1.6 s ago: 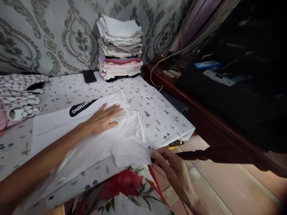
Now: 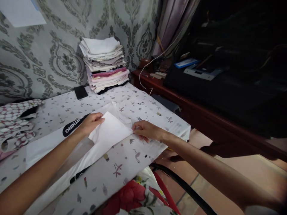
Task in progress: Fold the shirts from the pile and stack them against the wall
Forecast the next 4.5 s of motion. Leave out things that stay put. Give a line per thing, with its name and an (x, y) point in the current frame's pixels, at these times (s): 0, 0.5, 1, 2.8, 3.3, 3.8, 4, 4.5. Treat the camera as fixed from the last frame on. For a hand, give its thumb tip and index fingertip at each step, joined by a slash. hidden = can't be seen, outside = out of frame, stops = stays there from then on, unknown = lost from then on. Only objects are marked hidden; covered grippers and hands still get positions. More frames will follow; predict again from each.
white T-shirt with black print: (84, 149) (82, 150) (82, 139) (80, 142) (88, 141) (90, 140) (90, 139) (84, 141)
left hand: (107, 119)/(104, 122) (107, 120)/(106, 122) (88, 152)/(85, 143) unknown
right hand: (134, 133)/(134, 133) (118, 121)/(116, 114) (108, 118)/(110, 119) (128, 124)/(125, 121) (129, 129)/(124, 119) (132, 125)/(127, 118) (132, 123)/(127, 117) (120, 118)/(116, 118)

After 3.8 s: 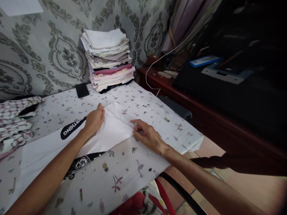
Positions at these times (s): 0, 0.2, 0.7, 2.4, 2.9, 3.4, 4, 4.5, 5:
white T-shirt with black print: (87, 146) (87, 146) (81, 148) (84, 144) (85, 140) (84, 141) (93, 137) (93, 136) (96, 133)
left hand: (104, 111)/(104, 112) (105, 112)/(105, 113) (95, 123)/(93, 125) (31, 165)/(33, 150) (30, 144)/(27, 145) (28, 146)/(20, 148) (74, 121)/(69, 121) (74, 117)/(73, 120) (86, 130)/(86, 118)
right hand: (135, 132)/(129, 123) (135, 130)/(130, 122) (121, 124)/(117, 122) (131, 113)/(127, 110) (33, 211)/(35, 206) (24, 197)/(20, 197) (71, 169)/(72, 166) (83, 159)/(83, 157) (67, 197)/(69, 164)

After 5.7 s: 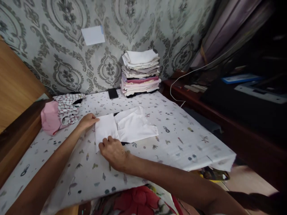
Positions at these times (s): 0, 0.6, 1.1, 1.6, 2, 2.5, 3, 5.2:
white T-shirt with black print: (124, 127) (135, 122) (144, 122) (144, 119) (146, 119) (140, 121) (140, 116) (141, 51)
left hand: (98, 119)/(95, 120) (123, 100)/(121, 99) (143, 102)/(142, 104) (148, 125)/(143, 115) (145, 121)/(145, 115) (140, 105)/(140, 102) (147, 127)/(145, 118) unknown
right hand: (105, 148)/(102, 148) (134, 132)/(135, 132) (152, 129)/(152, 127) (154, 129)/(155, 128) (143, 140)/(139, 137) (138, 148)/(134, 136) (138, 116)/(132, 114) (136, 51)/(137, 47)

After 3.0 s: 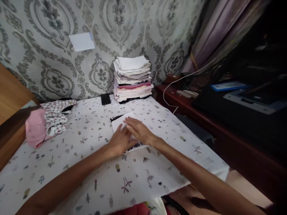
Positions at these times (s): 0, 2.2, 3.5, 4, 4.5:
white T-shirt with black print: (128, 127) (130, 58) (129, 60) stops
red and white patterned shirt: (55, 116) (55, 116) (110, 139) (127, 133) (112, 84)
right hand: (126, 126)/(121, 123) (126, 57)/(127, 53) (119, 123)/(119, 120) (150, 114)/(153, 112) (166, 78)/(172, 75)

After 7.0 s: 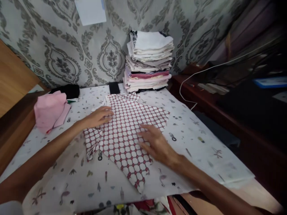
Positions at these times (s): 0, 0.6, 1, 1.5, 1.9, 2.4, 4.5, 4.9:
red and white patterned shirt: (128, 134) (123, 130) (124, 130) (129, 132) (129, 131) (128, 130) (121, 139) (123, 138)
left hand: (110, 118)/(113, 115) (66, 147)/(74, 149) (92, 127)/(93, 118) (128, 92)/(129, 92) (126, 90)/(127, 89) (125, 88)/(124, 85) (101, 112)/(100, 109) (101, 114)/(102, 112)
right hand: (141, 140)/(137, 134) (128, 184)/(118, 183) (126, 158)/(119, 156) (157, 112)/(156, 108) (161, 110)/(161, 109) (162, 111)/(161, 107) (158, 136)/(150, 134) (159, 135)/(151, 134)

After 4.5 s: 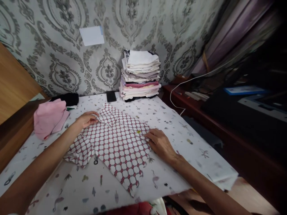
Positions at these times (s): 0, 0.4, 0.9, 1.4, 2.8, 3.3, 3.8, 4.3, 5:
red and white patterned shirt: (117, 142) (118, 142) (119, 140) (119, 143) (116, 144) (112, 142) (115, 141) (123, 132) (124, 131)
left hand: (98, 118)/(98, 114) (99, 119)/(99, 118) (115, 112)/(114, 107) (112, 108)/(111, 103) (95, 120)/(100, 120) (82, 126)/(86, 126) (68, 151)/(61, 155) unknown
right hand: (151, 138)/(143, 137) (151, 138)/(144, 137) (133, 129)/(133, 123) unknown

